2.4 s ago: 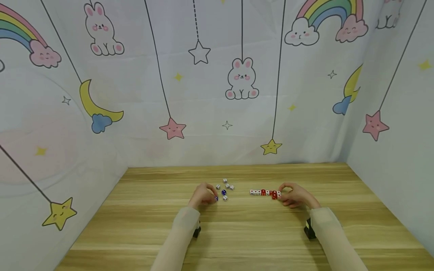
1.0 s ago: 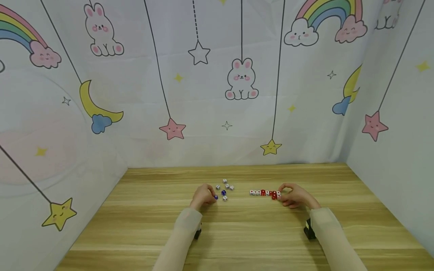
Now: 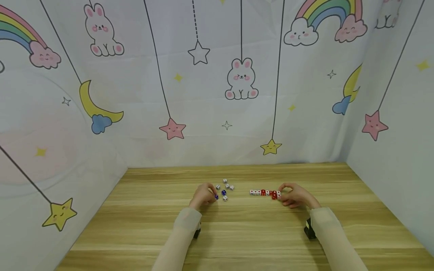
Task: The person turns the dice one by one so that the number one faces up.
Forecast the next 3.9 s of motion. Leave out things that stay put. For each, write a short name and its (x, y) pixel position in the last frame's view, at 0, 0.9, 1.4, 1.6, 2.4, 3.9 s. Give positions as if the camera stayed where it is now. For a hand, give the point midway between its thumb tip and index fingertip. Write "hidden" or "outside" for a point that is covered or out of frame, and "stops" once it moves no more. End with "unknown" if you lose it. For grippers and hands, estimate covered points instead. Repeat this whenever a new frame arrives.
blue die: (216, 196) (217, 197) (218, 196) (218, 195) (217, 195) (242, 194)
left hand: (212, 196) (212, 196) (213, 193) (214, 195) (213, 194) (237, 195)

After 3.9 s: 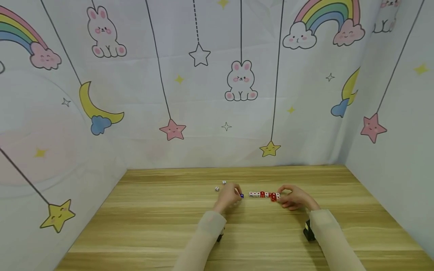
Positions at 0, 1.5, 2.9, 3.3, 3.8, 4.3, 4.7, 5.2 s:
blue die: (241, 196) (260, 199) (267, 198) stops
left hand: (236, 196) (255, 204) (257, 204) (261, 205) (253, 197) (220, 184) (213, 184) (210, 190)

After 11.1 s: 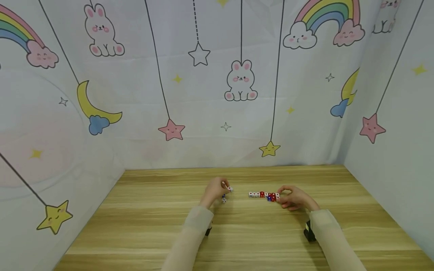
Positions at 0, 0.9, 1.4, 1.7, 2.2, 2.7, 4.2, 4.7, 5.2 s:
white die: (229, 189) (257, 200) (258, 201) (261, 198) (263, 198) stops
left hand: (226, 189) (251, 200) (251, 203) (254, 202) (256, 202) (256, 201) (221, 193) stops

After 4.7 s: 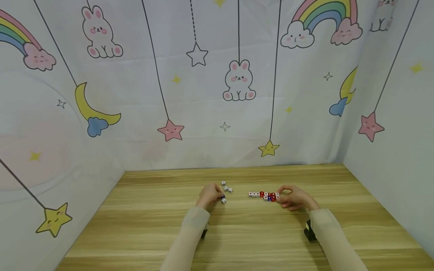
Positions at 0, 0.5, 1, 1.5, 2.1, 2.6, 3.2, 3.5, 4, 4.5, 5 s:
blue die: (222, 196) (223, 197) (221, 194) (245, 197) (252, 200) (254, 202) (262, 198) stops
left hand: (220, 194) (218, 193) (218, 195) (241, 197) (247, 199) (247, 200) (256, 198) (256, 197) (231, 192) (220, 196) (220, 199)

